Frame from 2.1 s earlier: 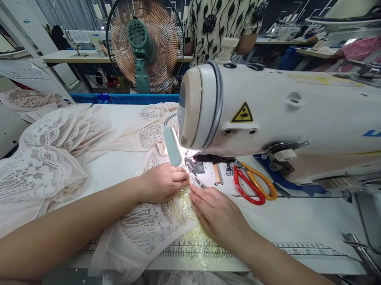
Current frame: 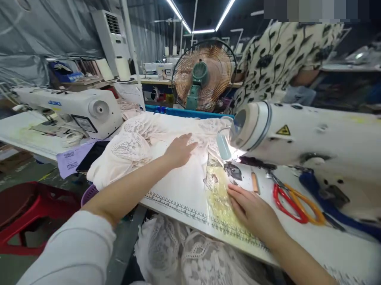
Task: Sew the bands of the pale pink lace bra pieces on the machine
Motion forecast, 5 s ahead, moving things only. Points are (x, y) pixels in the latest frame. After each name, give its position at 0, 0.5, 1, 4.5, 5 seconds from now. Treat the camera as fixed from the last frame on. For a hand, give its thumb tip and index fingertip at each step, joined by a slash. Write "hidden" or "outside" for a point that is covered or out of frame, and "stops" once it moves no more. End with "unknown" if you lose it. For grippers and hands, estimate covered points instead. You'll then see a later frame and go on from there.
tall stack of pink lace bra pieces: (126, 150) (128, 151) (144, 149) (134, 144) (134, 144)
small stack of pink lace bra pieces: (188, 255) (188, 255) (185, 258) hidden outside
left hand: (188, 154)/(195, 144) (112, 140)/(111, 143) (133, 158)/(128, 150) (131, 116)/(128, 118) outside/(211, 256)

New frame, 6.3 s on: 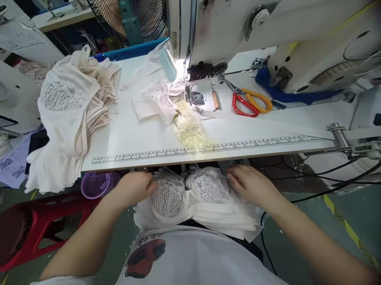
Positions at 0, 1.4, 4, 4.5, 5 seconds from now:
pale pink lace bra piece: (190, 194) (193, 155) (192, 192) (207, 201) (214, 189)
small stack of pink lace bra pieces: (193, 207) (200, 173) stops
left hand: (156, 184)/(150, 189) (135, 147)/(141, 138) (180, 189)/(192, 198) (197, 219)/(202, 204) (201, 202)/(204, 200)
right hand: (228, 176)/(225, 175) (268, 189)/(260, 117) (213, 223)/(209, 228) (212, 211)/(214, 226) (213, 199)/(207, 209)

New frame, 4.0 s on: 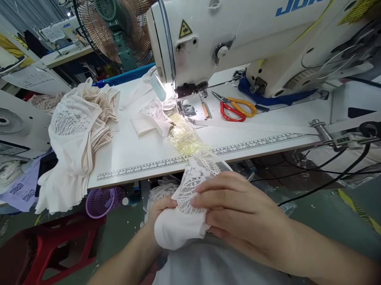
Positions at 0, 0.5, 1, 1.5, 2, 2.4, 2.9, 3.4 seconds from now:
pale pink lace bra piece: (192, 198) (204, 204) (210, 193) (208, 190) (213, 190) (210, 188) (232, 200) (227, 203)
left hand: (182, 197)/(195, 205) (196, 222)/(199, 207) (200, 207)/(202, 204) (188, 194)/(194, 192) (183, 190)/(190, 187) (181, 197)/(190, 193) (186, 208)/(193, 205) (182, 201)/(187, 200)
right hand: (210, 224)/(207, 229) (209, 213)/(211, 226) (210, 202)/(205, 212) (232, 194)/(221, 197) (261, 259)/(234, 196) (232, 186)/(226, 192) (237, 171)/(244, 171) (241, 173)/(239, 172)

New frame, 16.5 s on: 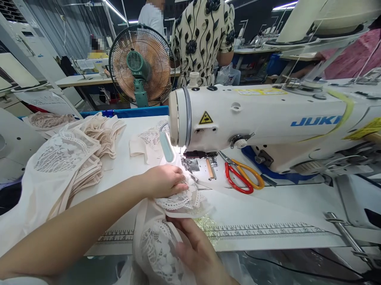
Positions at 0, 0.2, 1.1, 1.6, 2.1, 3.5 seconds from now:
pale pink lace bra piece: (166, 215) (165, 215) (162, 205) (156, 201) (147, 198) (149, 169)
right hand: (178, 244)/(166, 210) (175, 239)/(165, 206) (178, 217)/(167, 201) (198, 194)/(195, 200) (198, 196)/(190, 194) (199, 195)/(188, 184)

